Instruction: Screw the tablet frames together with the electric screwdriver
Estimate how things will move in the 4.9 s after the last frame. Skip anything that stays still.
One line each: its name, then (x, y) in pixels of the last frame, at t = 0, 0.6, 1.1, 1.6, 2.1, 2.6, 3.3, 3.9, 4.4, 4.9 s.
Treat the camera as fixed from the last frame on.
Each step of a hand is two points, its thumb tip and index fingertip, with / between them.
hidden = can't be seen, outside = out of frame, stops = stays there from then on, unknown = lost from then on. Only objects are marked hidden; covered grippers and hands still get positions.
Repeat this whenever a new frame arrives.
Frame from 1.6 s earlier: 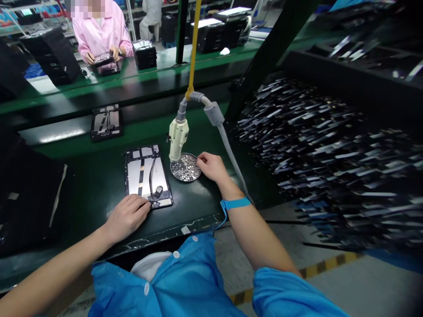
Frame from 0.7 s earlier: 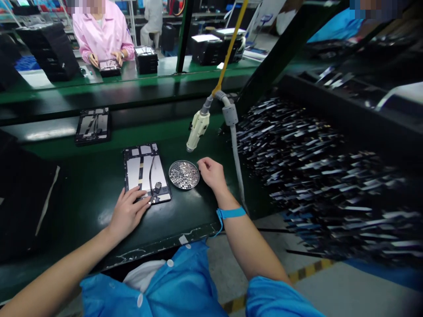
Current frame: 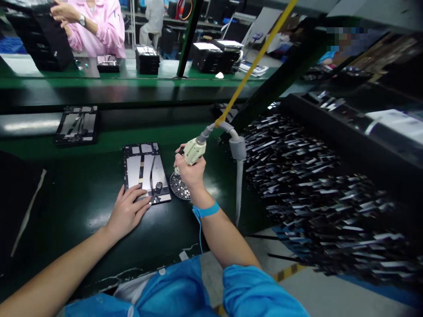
pale green electric screwdriver: (192, 152) (193, 157) (194, 168) (178, 181) (177, 185) (196, 161) (194, 161) (177, 181) (173, 183) (166, 185)
right hand: (177, 155)/(181, 148) (174, 157)/(179, 151) (167, 169)/(171, 160) (151, 186)/(154, 174) (154, 186)/(155, 177) (175, 161)/(178, 157) (174, 161)/(178, 156) (147, 185)/(151, 174) (142, 190)/(145, 178) (142, 192)/(144, 180)

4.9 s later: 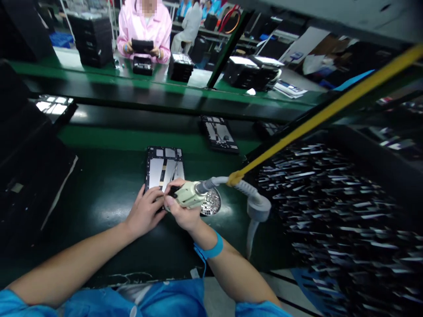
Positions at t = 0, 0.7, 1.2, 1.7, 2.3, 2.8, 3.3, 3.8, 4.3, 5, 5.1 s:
pale green electric screwdriver: (188, 195) (229, 194) (211, 191) (231, 187) (235, 174) (234, 183) (228, 183) (231, 181) stops
black tablet frame with silver panel: (165, 174) (123, 123) stops
black tablet frame with silver panel: (219, 134) (219, 134) (219, 134) (196, 135) (158, 191) (156, 208) (153, 208) (162, 201) stops
left hand: (164, 208)/(168, 201) (181, 142)/(178, 137) (204, 135)/(198, 133) (168, 137)/(167, 130) (135, 202)/(137, 188) (160, 250)/(172, 235) (157, 239)/(166, 235) (156, 220)/(160, 211) (155, 220)/(158, 218) (154, 241)/(164, 238) (155, 241)/(165, 238)
right hand: (167, 197)/(170, 186) (220, 195)/(222, 193) (205, 192)/(211, 187) (225, 191)/(223, 182) (220, 177)/(220, 169) (215, 182)/(215, 175) stops

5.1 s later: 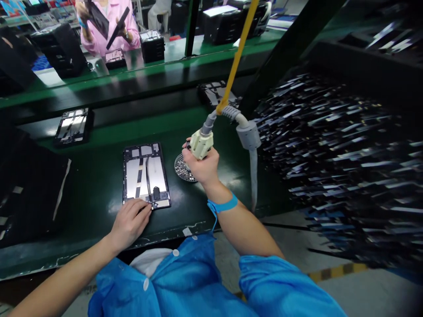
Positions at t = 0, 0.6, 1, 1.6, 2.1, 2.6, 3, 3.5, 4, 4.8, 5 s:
pale green electric screwdriver: (201, 144) (201, 144) (202, 145) (200, 143) (194, 143) (193, 144) (175, 150) (162, 160) (163, 164) (195, 142) (194, 142)
black tablet frame with silver panel: (145, 176) (145, 176) (145, 176) (147, 161) stops
left hand: (147, 213)/(154, 208) (146, 212)/(153, 208) (146, 211)/(153, 207) (149, 188)/(152, 185) stops
right hand: (183, 150)/(186, 145) (184, 151)/(186, 145) (183, 151)/(186, 144) (180, 147)/(183, 142) (175, 148)/(178, 143) (175, 147)/(179, 143) (156, 156)/(160, 148) (145, 168)/(148, 159) (146, 169)/(149, 161) (178, 147)/(182, 141) (177, 147)/(181, 142)

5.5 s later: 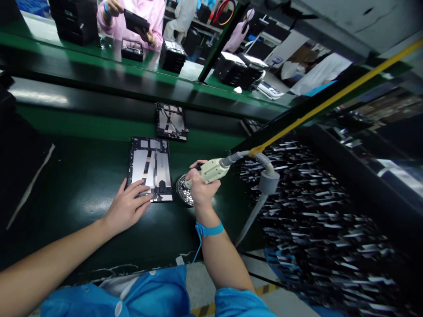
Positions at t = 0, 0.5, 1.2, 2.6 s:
pale green electric screwdriver: (212, 171) (214, 175) (178, 183) (212, 183)
black tablet frame with silver panel: (150, 170) (145, 169) (139, 166) (132, 199)
left hand: (147, 201)/(153, 198) (148, 201)/(153, 194) (149, 202)/(153, 192) (127, 227)/(128, 215)
right hand: (192, 169)/(196, 164) (188, 172)/(194, 165) (153, 185)/(157, 173) (188, 180)/(191, 174)

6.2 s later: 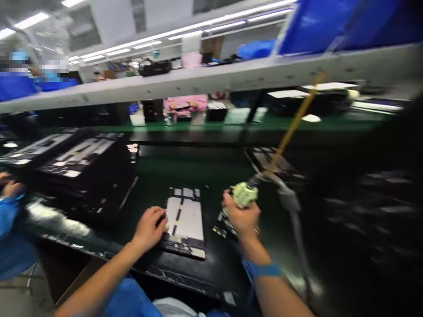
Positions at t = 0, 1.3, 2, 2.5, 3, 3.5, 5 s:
pale green electric screwdriver: hidden (255, 197) (252, 197) (253, 198) (256, 200) (256, 201) (224, 205)
black tablet frame with silver panel: (184, 222) (229, 217) (210, 216) (206, 214) (200, 209) (200, 193) (191, 193)
left hand: (168, 221)/(171, 213) (206, 244)/(214, 243) (174, 255)/(188, 253) (177, 254)/(191, 251) (179, 248)/(187, 244) (194, 227)/(198, 225) (195, 226)/(200, 223)

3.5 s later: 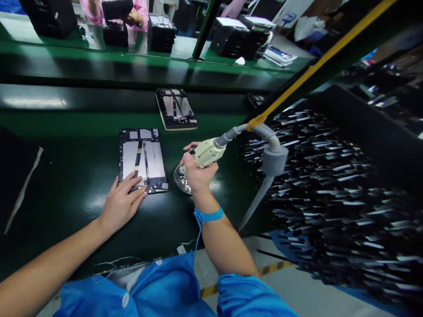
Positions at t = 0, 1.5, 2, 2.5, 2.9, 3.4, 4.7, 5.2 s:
pale green electric screwdriver: (208, 152) (175, 170) (169, 175) (213, 150) (211, 150) (181, 168) (182, 171) (210, 160)
black tablet frame with silver panel: (143, 161) (140, 160) (140, 157) (142, 161) (143, 161) (141, 161) (144, 171) (143, 174)
left hand: (143, 194)/(147, 189) (143, 193)/(149, 187) (141, 193)/(148, 188) (142, 194)/(147, 188) (142, 194)/(148, 188) (147, 197)/(148, 183) (139, 205)/(145, 194) (119, 194)/(129, 187)
right hand: (185, 153)/(189, 148) (150, 175)/(155, 163) (144, 178)/(149, 167) (192, 148)/(198, 143) (189, 148)/(195, 144) (156, 167)/(160, 158) (157, 178)/(161, 168) (193, 158)/(193, 152)

